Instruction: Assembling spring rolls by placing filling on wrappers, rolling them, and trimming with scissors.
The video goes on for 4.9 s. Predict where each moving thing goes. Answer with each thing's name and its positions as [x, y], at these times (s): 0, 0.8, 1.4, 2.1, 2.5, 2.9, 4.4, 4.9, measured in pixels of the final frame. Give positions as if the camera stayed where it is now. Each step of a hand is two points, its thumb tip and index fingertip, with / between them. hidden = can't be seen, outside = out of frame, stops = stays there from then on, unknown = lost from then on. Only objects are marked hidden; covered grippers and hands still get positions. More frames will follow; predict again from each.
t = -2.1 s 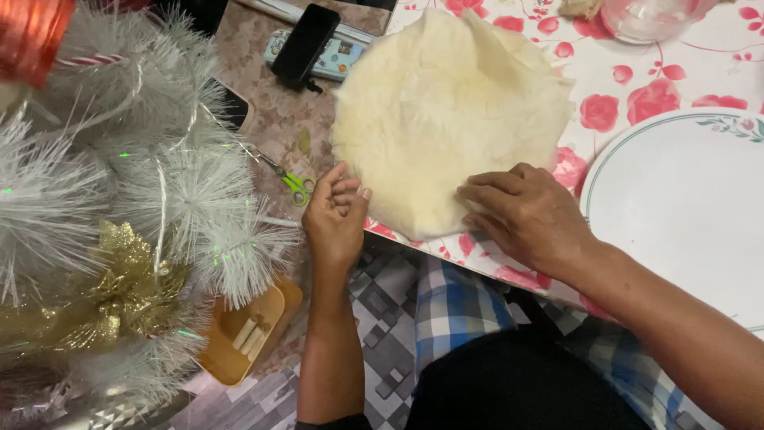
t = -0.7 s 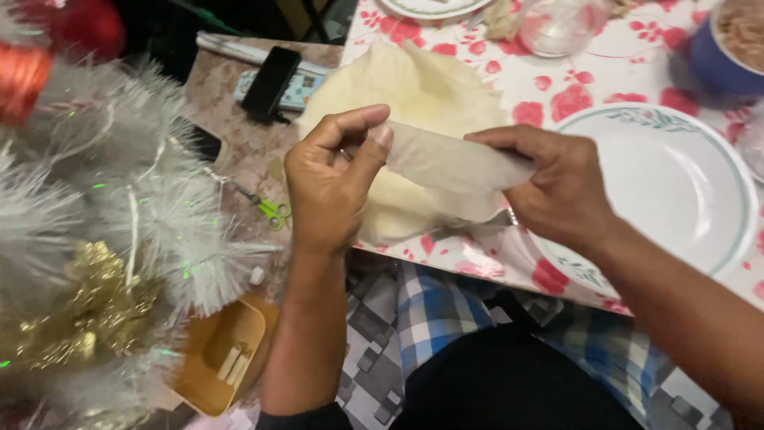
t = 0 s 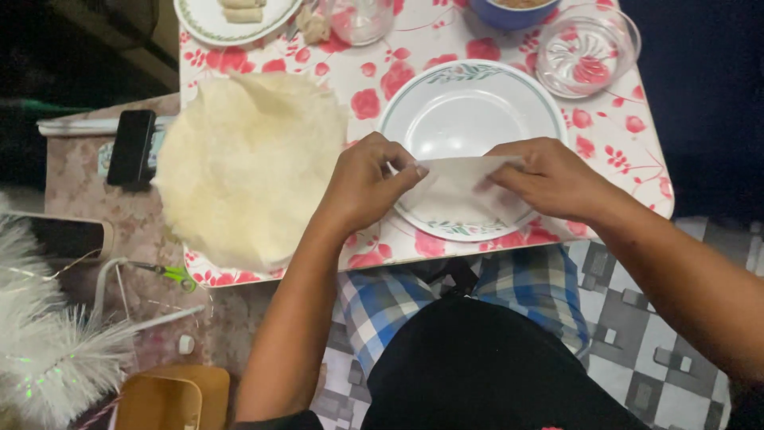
thin translucent spring roll wrapper: [460, 191] [452, 159] [469, 157] [473, 144] [462, 135] [409, 160] [472, 172] [472, 172]
left hand: [418, 171]/[416, 169] [408, 128]/[411, 132] [423, 126]/[425, 129] [436, 127]/[431, 123] [451, 107]/[443, 105] [383, 182]/[373, 183] [499, 246]/[484, 220] [341, 231]/[333, 221]
right hand: [489, 168]/[473, 172] [491, 140]/[485, 146] [512, 132]/[510, 137] [516, 136]/[518, 124] [507, 140]/[485, 135] [468, 163]/[469, 124] [469, 118]/[461, 91] [503, 107]/[509, 86]

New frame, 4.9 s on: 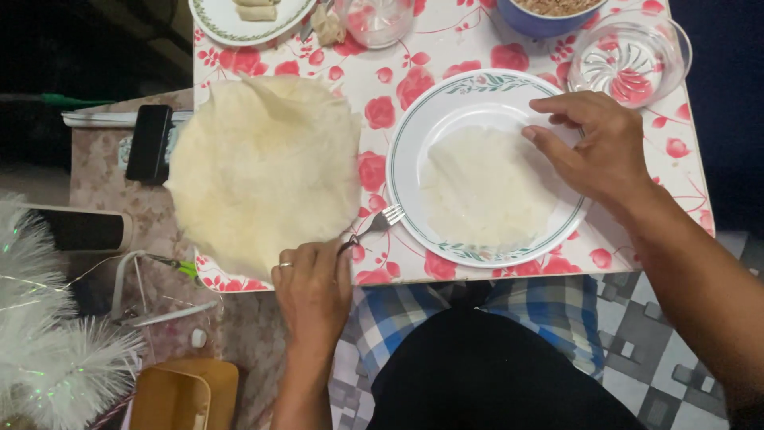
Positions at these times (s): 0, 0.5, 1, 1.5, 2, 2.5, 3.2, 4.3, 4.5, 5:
metal fork: [365, 232] [382, 225] [435, 80] outside outside outside outside [488, 218] [483, 220] [474, 233]
portion of minced meat filling: hidden hidden hidden hidden hidden outside outside [497, 218] [499, 219] [494, 223]
left hand: [348, 251]/[340, 239] [368, 238]/[369, 232] [413, 108]/[423, 92] outside outside outside [509, 10]/[513, 13] [453, 221]/[466, 222] [447, 225]/[460, 225] [446, 249]/[457, 239]
right hand: [527, 129]/[535, 107] [566, 112]/[572, 96] [572, 125]/[572, 111] outside outside outside [635, 14]/outside [504, 227]/[505, 207] [503, 222]/[505, 209] [491, 218]/[488, 212]

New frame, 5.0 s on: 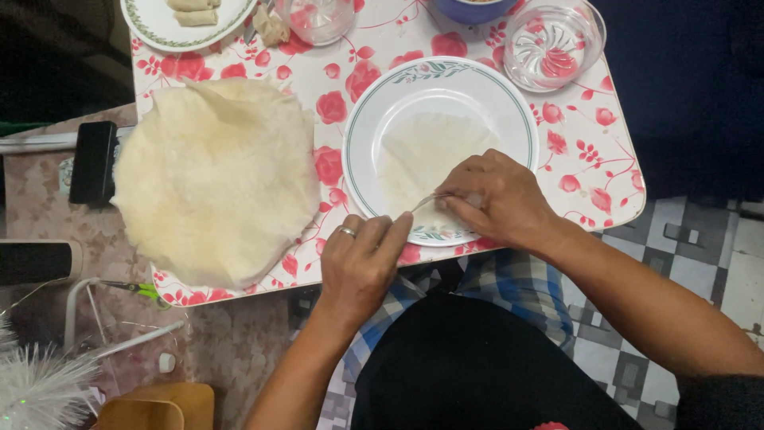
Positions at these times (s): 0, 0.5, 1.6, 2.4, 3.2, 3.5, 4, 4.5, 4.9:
metal fork: [418, 207] [357, 216] [329, 234] stops
left hand: [399, 230]/[410, 220] [335, 240]/[344, 237] [408, 234]/[392, 206] [432, 215]/[432, 190] [436, 208]/[435, 202] [433, 208]/[439, 201] [433, 208]/[430, 201] [429, 213]/[430, 201] [445, 205]/[442, 200]
right hand: [443, 199]/[440, 193] [452, 213]/[451, 190] [455, 207]/[453, 188] [455, 206]/[452, 192] [460, 205]/[457, 199] [455, 205]/[454, 196] [443, 202]/[442, 201] [459, 190]/[457, 180] [460, 208]/[456, 196]

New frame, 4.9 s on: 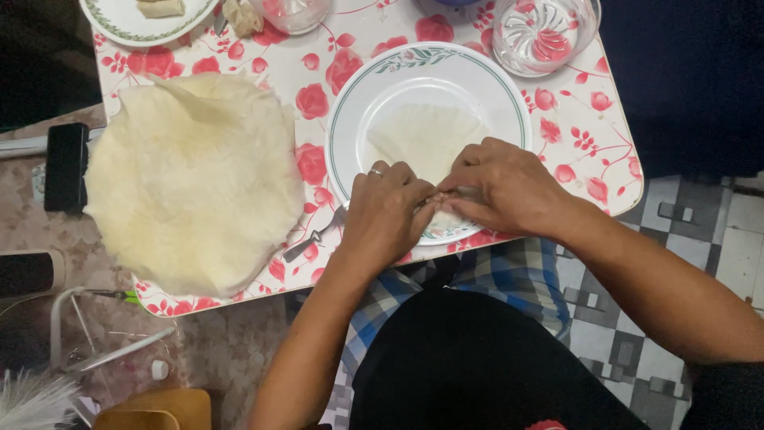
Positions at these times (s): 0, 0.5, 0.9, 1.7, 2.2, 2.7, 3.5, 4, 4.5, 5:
portion of minced meat filling: [438, 198] [439, 197] [443, 198] [419, 203] [421, 202] [431, 199] [436, 200] [433, 200] stops
left hand: [434, 203]/[431, 197] [427, 210]/[428, 193] [428, 205]/[432, 197] [404, 214]/[408, 199] [416, 209]/[411, 203] [415, 212]/[410, 204] [394, 201]/[402, 180] [394, 205]/[400, 192] [394, 206]/[398, 196] [405, 206]/[409, 200]
right hand: [450, 206]/[446, 193] [468, 193]/[460, 176] [461, 201]/[454, 191] [435, 205]/[432, 199] [430, 201]/[430, 199] [441, 202]/[434, 181] [474, 189]/[459, 188] [463, 190]/[459, 191] [449, 198]/[443, 194] [446, 201]/[443, 195]

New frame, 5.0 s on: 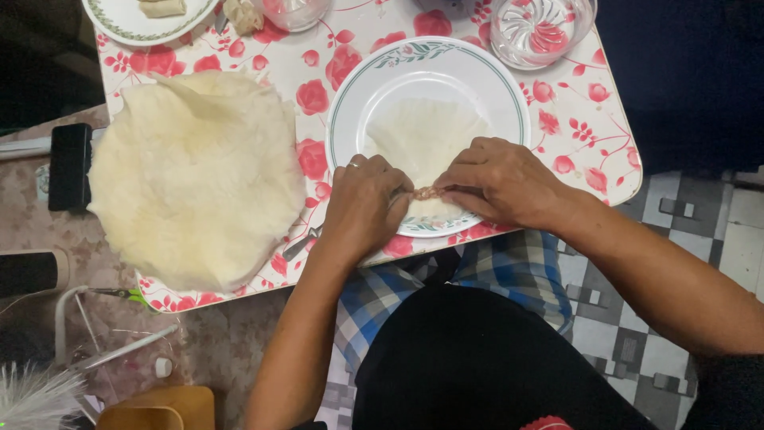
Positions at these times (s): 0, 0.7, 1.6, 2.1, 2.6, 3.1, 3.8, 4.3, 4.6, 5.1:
left hand: [405, 199]/[409, 193] [421, 198]/[423, 194] [401, 200]/[406, 177] [400, 204]/[403, 187] [423, 199]/[420, 192] [424, 201]/[418, 192] [406, 193]/[410, 186] [384, 177]/[397, 164] [368, 199]/[374, 182] [391, 221]/[390, 207]
right hand: [445, 193]/[442, 187] [447, 192]/[441, 189] [468, 176]/[456, 164] [457, 187]/[452, 184] [443, 193]/[442, 185] [445, 201]/[446, 190] [445, 189]/[441, 181] [474, 171]/[460, 163] [474, 179]/[461, 162] [457, 214]/[451, 198]

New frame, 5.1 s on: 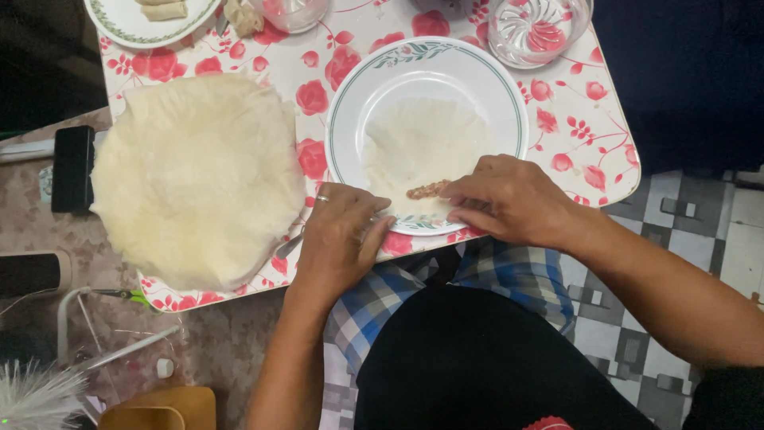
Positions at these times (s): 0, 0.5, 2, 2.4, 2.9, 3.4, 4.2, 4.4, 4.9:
thin translucent spring roll wrapper: [427, 161] [426, 156] [428, 143] stops
left hand: [390, 219]/[388, 205] [415, 224]/[414, 208] [420, 192]/[419, 188] [417, 181]/[418, 173] [415, 176]/[416, 166] [429, 185]/[428, 180] [402, 186]/[412, 180] [413, 186]/[419, 180] [401, 184]/[413, 176]
right hand: [455, 212]/[449, 196] [449, 206]/[443, 197] [460, 195]/[461, 176] [445, 194]/[441, 184] [439, 185]/[438, 178] [445, 186]/[440, 179] [449, 178]/[445, 172] [445, 183]/[440, 178] [460, 170]/[451, 166]

